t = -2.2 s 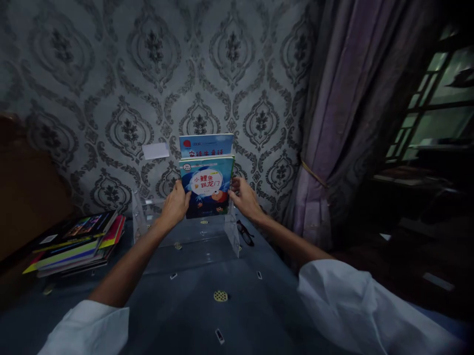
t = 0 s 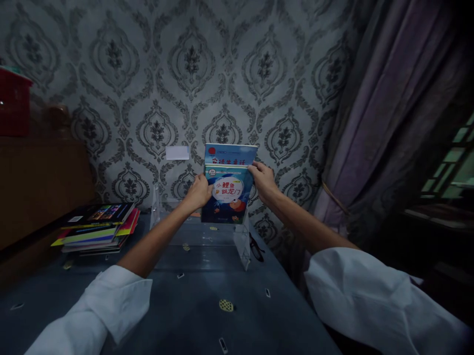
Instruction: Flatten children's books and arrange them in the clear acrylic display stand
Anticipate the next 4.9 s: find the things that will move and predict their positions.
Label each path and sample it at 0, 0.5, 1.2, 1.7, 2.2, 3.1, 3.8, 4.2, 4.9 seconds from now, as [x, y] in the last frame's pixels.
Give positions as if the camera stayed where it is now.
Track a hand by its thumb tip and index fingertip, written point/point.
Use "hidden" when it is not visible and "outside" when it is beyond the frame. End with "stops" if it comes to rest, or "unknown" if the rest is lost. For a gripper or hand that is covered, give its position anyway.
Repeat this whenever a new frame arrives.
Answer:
small dark navy paperback book: [96, 213] [96, 213] [96, 213] [96, 213] [96, 213] [96, 213] [99, 213] [99, 215] [102, 313]
left hand: [210, 186]/[207, 179] [209, 187]/[206, 178] [202, 196]/[200, 186] [201, 211]/[202, 197] [200, 233]/[205, 217] [143, 267]/[152, 256] [127, 222]/[126, 211] [120, 225]/[123, 217] outside/[97, 341]

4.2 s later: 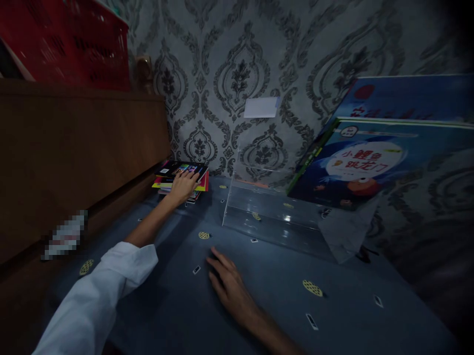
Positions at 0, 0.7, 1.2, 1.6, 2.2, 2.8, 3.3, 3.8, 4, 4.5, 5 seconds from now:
small dark navy paperback book: [181, 171] [197, 250] [197, 261] [199, 269] [212, 275] [209, 265] [208, 265] [209, 266] [209, 266] [212, 265] [233, 276]
left hand: [198, 183]/[200, 176] [184, 289]/[199, 268] [186, 254]/[183, 235] [198, 252]/[195, 235] [210, 249]/[206, 238] [211, 247]/[210, 233] [211, 246]/[207, 234] [211, 246]/[208, 234] [210, 246]/[207, 233] [210, 246]/[207, 231] [229, 256]/[226, 240]
right hand: [211, 275]/[205, 259] [234, 248]/[228, 240] [218, 271]/[212, 259] [219, 273]/[212, 265] [213, 247]/[209, 236] [220, 247]/[220, 236] [221, 248]/[220, 236] [221, 247]/[219, 236] [221, 248]/[219, 235] [225, 251]/[223, 239] [261, 258]/[256, 240]

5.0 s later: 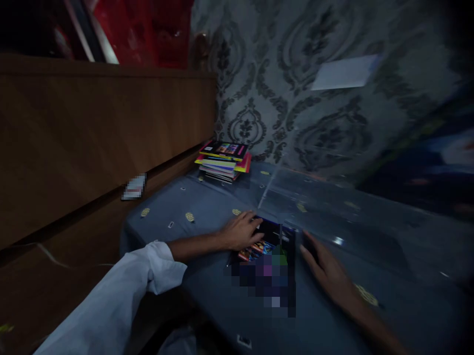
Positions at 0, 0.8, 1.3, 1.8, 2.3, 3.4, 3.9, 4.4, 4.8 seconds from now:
small dark navy paperback book: [264, 253] [285, 265] [282, 264] [282, 266] [282, 266] [353, 306] [343, 309] [325, 294] [329, 299]
left hand: [263, 235]/[262, 222] [279, 236]/[283, 228] [304, 246]/[316, 241] [307, 248]/[325, 244] [307, 248]/[319, 241] [356, 287]/[387, 282] [359, 288]/[376, 283] [302, 250]/[309, 244] [307, 255]/[315, 248]
right hand: [301, 246]/[299, 229] [325, 257]/[311, 249] [322, 258]/[311, 248] [324, 258]/[310, 247] [319, 261]/[309, 242] [390, 304]/[367, 276] [382, 301]/[361, 276] [370, 289]/[353, 270] [336, 278]/[324, 259]

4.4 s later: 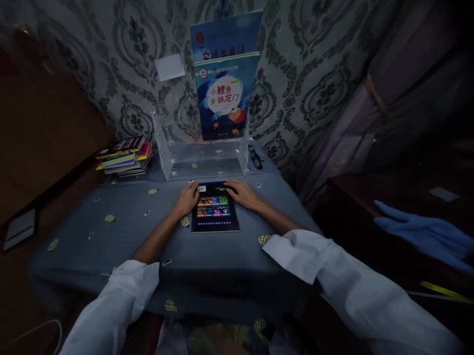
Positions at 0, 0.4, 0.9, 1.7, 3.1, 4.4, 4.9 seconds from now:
left hand: [197, 191]/[200, 185] [200, 192]/[204, 185] [201, 192]/[203, 185] [218, 196]/[221, 185] [236, 230]/[249, 217] [198, 181]/[205, 180] [199, 183]/[206, 181]
right hand: [227, 189]/[221, 185] [213, 194]/[208, 189] [217, 195]/[214, 186] [231, 180]/[224, 178] [229, 187]/[222, 183] [199, 209]/[193, 203] [202, 237]/[192, 226]

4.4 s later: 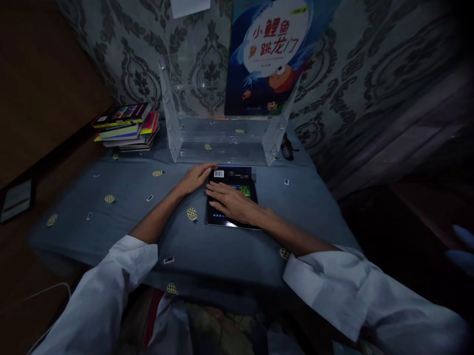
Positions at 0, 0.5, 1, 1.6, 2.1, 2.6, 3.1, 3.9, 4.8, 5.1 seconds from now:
small dark navy paperback book: [232, 196] [233, 198] [232, 197] [233, 195] [234, 195] [233, 195] [232, 195] [234, 198] [230, 203] [229, 206]
left hand: [211, 168]/[219, 166] [212, 171]/[220, 168] [214, 176]/[220, 173] [216, 180]/[221, 173] [216, 181]/[221, 173] [220, 182]/[225, 172] [246, 185]/[251, 171] [258, 245]/[270, 219] [249, 242]/[263, 246] [211, 197]/[214, 187]
right hand: [210, 203]/[202, 193] [210, 238]/[199, 222] [213, 237]/[202, 221] [227, 223]/[217, 204] [241, 180]/[237, 169] [246, 180]/[242, 170] [250, 173]/[248, 161] [244, 184]/[240, 173] [249, 212]/[243, 196] [252, 236]/[244, 211]

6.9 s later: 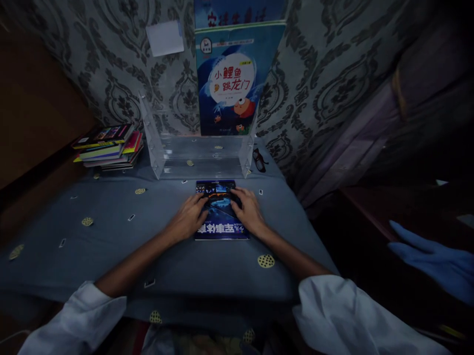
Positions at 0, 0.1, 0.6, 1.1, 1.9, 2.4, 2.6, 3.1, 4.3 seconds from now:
left hand: [207, 210]/[211, 200] [205, 205]/[208, 194] [202, 194]/[205, 186] [202, 194]/[206, 186] [212, 195]/[213, 184] [230, 197]/[237, 186] [232, 201]/[240, 192] [238, 232]/[253, 224] [206, 179]/[212, 174]
right hand: [232, 201]/[227, 190] [231, 202]/[226, 192] [217, 202]/[212, 191] [210, 194]/[206, 183] [232, 187]/[226, 177] [233, 181]/[227, 175] [234, 181]/[226, 176] [232, 185]/[225, 180] [194, 213]/[186, 204]

